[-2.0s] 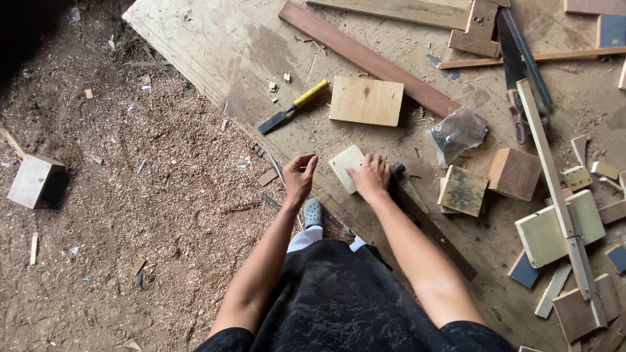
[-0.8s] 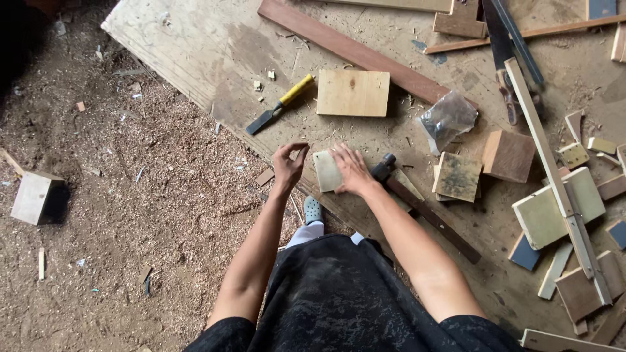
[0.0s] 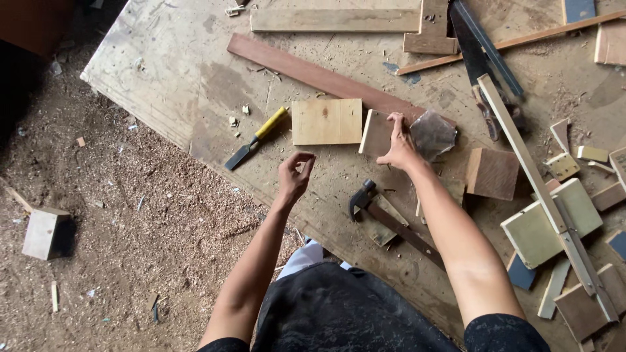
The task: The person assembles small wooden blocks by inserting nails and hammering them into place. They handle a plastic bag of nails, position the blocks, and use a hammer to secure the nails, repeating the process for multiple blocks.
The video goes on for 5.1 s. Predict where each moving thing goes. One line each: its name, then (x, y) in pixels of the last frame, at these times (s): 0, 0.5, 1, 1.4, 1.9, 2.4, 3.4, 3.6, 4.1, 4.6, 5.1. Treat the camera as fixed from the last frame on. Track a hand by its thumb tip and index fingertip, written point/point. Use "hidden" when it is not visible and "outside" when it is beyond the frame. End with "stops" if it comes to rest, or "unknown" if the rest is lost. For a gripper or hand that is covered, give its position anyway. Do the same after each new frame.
small pale square wooden block: (379, 135) (337, 174) (351, 158) (346, 161) (324, 175) (328, 179) stops
claw hammer with wooden handle: (393, 224) (393, 224) (393, 224) (393, 224) (393, 224) (396, 235) (401, 234) (402, 241) (376, 228) (321, 228) (304, 228)
left hand: (312, 158)/(313, 154) (307, 166)/(308, 162) (298, 176)/(298, 172) (300, 179)/(300, 175) (303, 179)/(303, 175) stops
right hand: (377, 159)/(388, 116) (335, 197)/(344, 155) (358, 181)/(374, 136) (343, 176)/(369, 141) (332, 177)/(352, 162) (371, 202)/(384, 187) (394, 222)/(395, 197) (390, 223)/(396, 201) (376, 210)/(381, 201) (336, 200)/(341, 201) (326, 195)/(333, 186)

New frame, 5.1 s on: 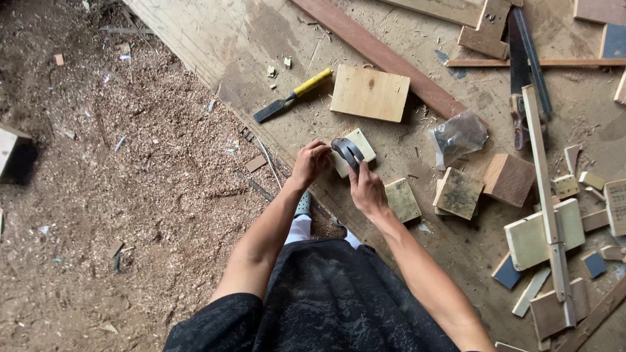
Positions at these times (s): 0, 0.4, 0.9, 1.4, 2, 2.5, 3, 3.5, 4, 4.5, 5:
small pale square wooden block: (352, 153) (352, 153) (355, 152) (356, 149) (354, 144) (355, 142) (354, 143) (341, 159) (344, 158) (338, 160) (339, 156)
claw hammer with wooden handle: (361, 180) (352, 187) (363, 185) (372, 184) (358, 199) (339, 187) (343, 186) (377, 210) (372, 223) (391, 217) (382, 219)
left hand: (326, 151)/(330, 147) (326, 154)/(330, 148) (339, 160)/(330, 142) (346, 175)/(331, 142) (343, 167)/(329, 136) (345, 167)/(331, 133) (344, 168)/(330, 134) (342, 166)/(323, 127) (338, 157)/(328, 130) (329, 167)/(330, 127) (332, 180)/(342, 144)
right hand: (349, 167)/(355, 161) (346, 173)/(351, 168) (353, 165)/(356, 167) (362, 165)/(364, 163) (356, 167)/(358, 166) (351, 162)/(354, 167) (354, 161)/(356, 169) (381, 168)/(383, 179) (359, 187)/(367, 182) (386, 171)/(383, 178) (378, 179)/(381, 179)

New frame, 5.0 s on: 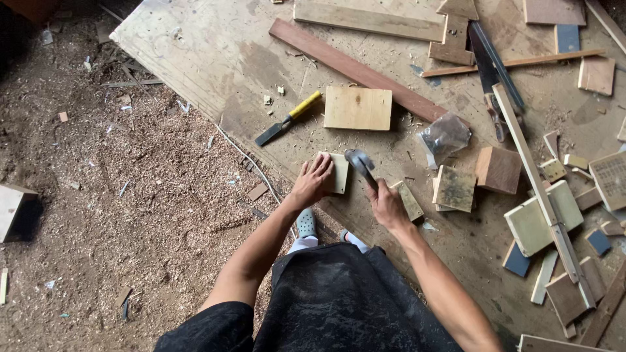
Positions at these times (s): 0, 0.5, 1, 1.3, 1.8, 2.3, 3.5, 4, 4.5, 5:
claw hammer with wooden handle: (379, 195) (377, 195) (383, 202) (356, 207) (355, 199) (369, 197) (358, 209) (359, 201) (375, 200) (367, 199)
left hand: (328, 197)/(333, 162) (327, 197)/(333, 163) (316, 197)/(329, 162) (326, 192)/(330, 159) (331, 192)/(328, 163) (331, 193)/(330, 159) (319, 186)/(329, 157) (331, 196)/(329, 161) stops
right hand: (371, 188)/(373, 189) (368, 181)/(369, 184) (375, 186)/(376, 194) (345, 200)/(352, 201) (344, 188)/(353, 192) (362, 189)/(363, 188) (350, 201)/(357, 201) (350, 192)/(355, 196) (365, 188)/(367, 188) (360, 186)/(364, 191)

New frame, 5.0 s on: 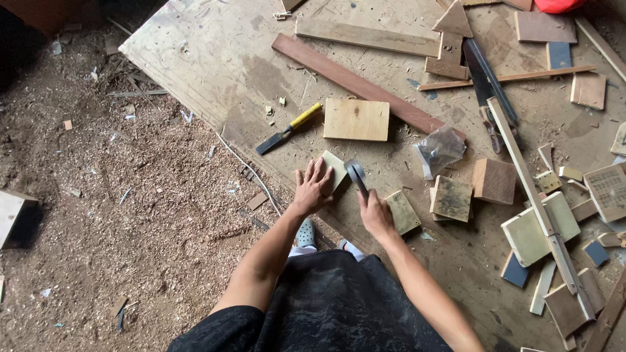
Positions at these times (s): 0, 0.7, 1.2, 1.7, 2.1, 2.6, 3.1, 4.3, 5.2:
small pale square wooden block: (329, 171) (338, 167) (350, 172) (367, 178) (385, 195) (395, 199) (408, 188) (390, 174) (388, 179)
claw hammer with wooden handle: (370, 202) (407, 216) (409, 215) (414, 219) stops
larger tan rectangular wooden block: (356, 119) (356, 119) (356, 119) (356, 119) (356, 119) (354, 126) (368, 135) (375, 167) (367, 165)
left hand: (332, 202)/(332, 167) (316, 166)/(333, 169) (330, 176)/(348, 168) (370, 207)/(367, 174) (358, 167)/(357, 125) (361, 156)/(369, 106) (353, 158)/(359, 133) (372, 200)/(375, 151) (361, 202)/(380, 146)
right hand: (361, 192)/(365, 198) (404, 194)/(400, 206) (404, 197)/(408, 217) (369, 181)/(371, 179) (397, 197)/(393, 192) (409, 205)/(403, 198) (426, 187)/(419, 184) (395, 161)/(394, 154) (394, 168)/(396, 161)

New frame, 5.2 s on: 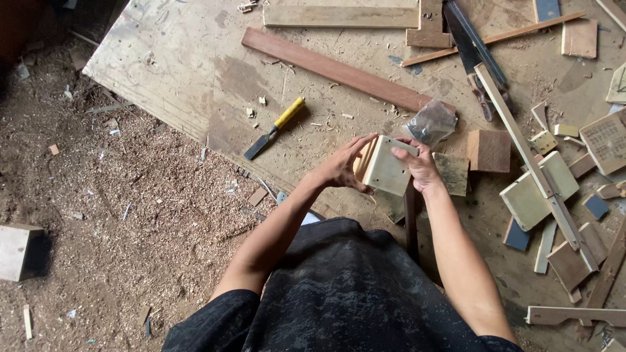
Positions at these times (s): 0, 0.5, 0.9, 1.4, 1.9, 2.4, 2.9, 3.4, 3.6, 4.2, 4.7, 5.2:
small pale square wooden block: (390, 165) (389, 166) (388, 166) (386, 166) (387, 167) (385, 167) (381, 166) (380, 168) (376, 167) stops
claw hammer with wooden handle: (411, 209) (411, 209) (411, 209) (411, 209) (411, 209) (411, 209) (411, 209) (411, 209) (411, 209) (421, 201) (441, 175) (433, 188)
left hand: (365, 195)/(376, 133) (360, 194)/(386, 130) (362, 194)/(383, 136) (359, 192)/(378, 135) (359, 194)/(378, 136) (365, 195)/(384, 131) (377, 155)/(377, 133) (371, 155)/(376, 137) (368, 155)/(373, 136) stops
right hand: (395, 153)/(395, 145) (391, 152)/(392, 142) (391, 153)/(391, 144) (390, 153)/(389, 145) (389, 154)/(389, 145) (389, 152)/(389, 143) (386, 152)/(386, 143) (385, 154)/(385, 146) (407, 147)/(396, 149) (405, 189)/(409, 185) (430, 172)/(430, 177) (421, 183)/(424, 181)

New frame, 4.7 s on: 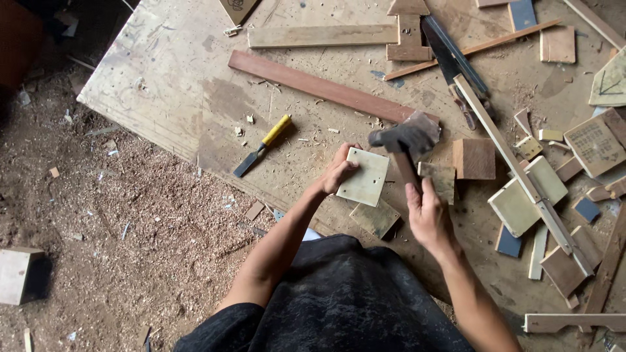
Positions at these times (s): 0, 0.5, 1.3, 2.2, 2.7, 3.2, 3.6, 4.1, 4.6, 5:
small pale square wooden block: (363, 177) (361, 178) (374, 181) stops
claw hammer with wooden handle: (416, 191) (405, 202) (407, 200) (404, 192) stops
left hand: (354, 165)/(359, 149) (349, 166)/(354, 148) (366, 171)/(367, 153) (372, 176)/(368, 154) (369, 180)/(367, 155) stops
right hand: (410, 186)/(412, 190) (400, 197)/(404, 195) (404, 198)/(407, 206) (382, 184)/(401, 182) stops

